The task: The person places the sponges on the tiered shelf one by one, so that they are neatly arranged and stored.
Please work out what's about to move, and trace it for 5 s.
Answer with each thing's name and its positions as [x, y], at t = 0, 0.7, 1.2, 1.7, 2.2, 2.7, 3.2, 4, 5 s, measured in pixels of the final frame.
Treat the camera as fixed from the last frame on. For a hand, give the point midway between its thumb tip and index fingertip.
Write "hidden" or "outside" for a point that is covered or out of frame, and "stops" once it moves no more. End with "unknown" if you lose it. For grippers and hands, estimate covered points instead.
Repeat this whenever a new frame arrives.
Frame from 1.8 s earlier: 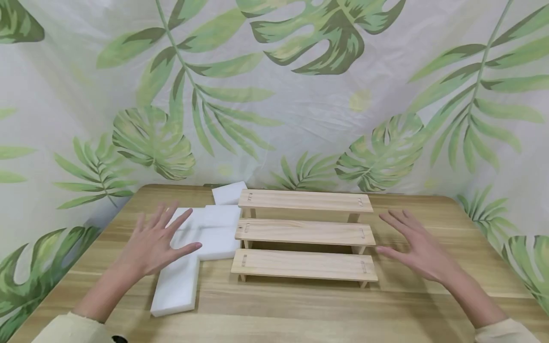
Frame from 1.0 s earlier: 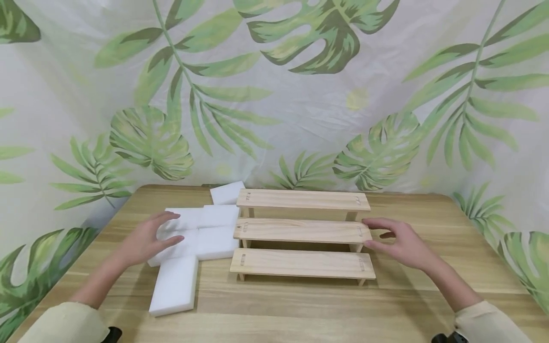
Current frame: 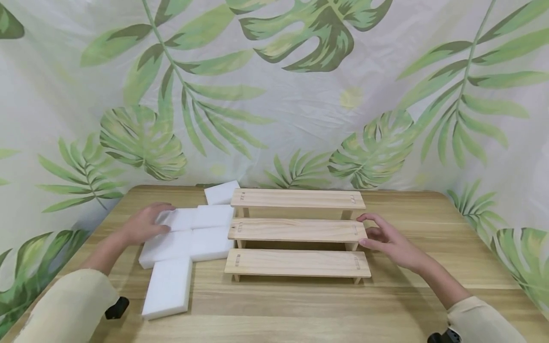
white rectangular sponge: [174, 219] [175, 218] [174, 217] [173, 218] [167, 216] [166, 207] [177, 201] [199, 187] [232, 190]
left hand: [165, 217] [167, 216] [166, 216] [162, 218] [156, 214] [156, 207] [165, 201] [185, 190] [218, 193]

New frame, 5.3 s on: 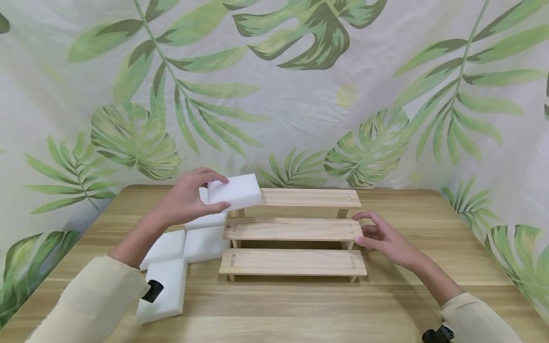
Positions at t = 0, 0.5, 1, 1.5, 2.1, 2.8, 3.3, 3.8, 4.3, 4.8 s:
white rectangular sponge: [234, 192] [245, 193] [254, 192] [266, 193] [283, 195] [302, 190] [313, 189] [320, 188] stops
left hand: [219, 194] [230, 194] [239, 194] [250, 195] [268, 197] [286, 191] [298, 190] [305, 189] [305, 190] unknown

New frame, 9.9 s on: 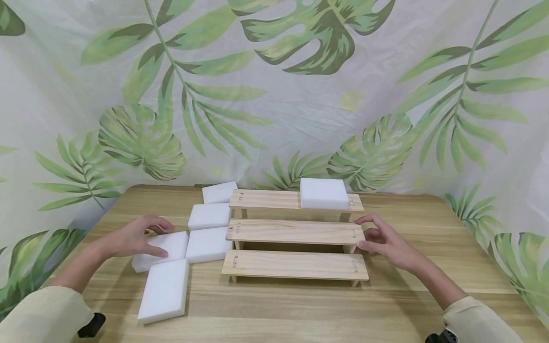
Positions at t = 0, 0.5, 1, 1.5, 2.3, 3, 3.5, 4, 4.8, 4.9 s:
white rectangular sponge: [161, 250] [161, 244] [164, 243] [167, 242] [167, 227] [177, 221] [189, 217] [198, 213] [216, 199] [216, 198]
left hand: [165, 241] [165, 236] [162, 243] [164, 241] [159, 226] [170, 216] [178, 212] [186, 206] [202, 195] [205, 195]

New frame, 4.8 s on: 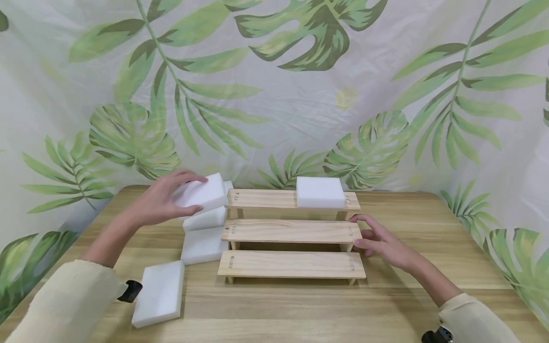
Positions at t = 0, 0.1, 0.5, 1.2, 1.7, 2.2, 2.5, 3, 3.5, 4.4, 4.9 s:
white rectangular sponge: [200, 194] [203, 194] [213, 192] [236, 188] [249, 189] [255, 189] [259, 189] [263, 189] stops
left hand: [197, 195] [199, 195] [209, 192] [232, 188] [244, 188] [251, 189] [254, 188] stops

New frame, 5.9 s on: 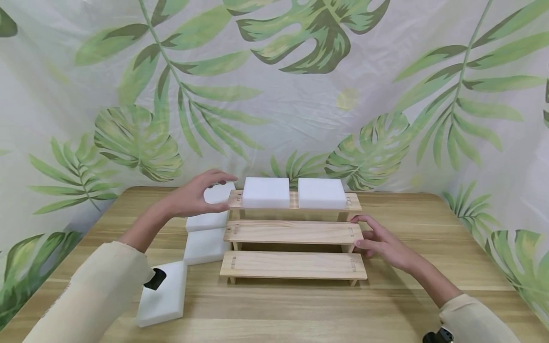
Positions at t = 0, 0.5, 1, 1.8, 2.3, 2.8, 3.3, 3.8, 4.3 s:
white rectangular sponge: [208, 220] [208, 220] [208, 220] [208, 217] [207, 216] [206, 217] [205, 215] [204, 210] [202, 206]
left hand: [224, 193] [204, 209] [192, 219] [195, 217] [193, 214] [193, 216] [191, 212] [189, 207] [188, 206]

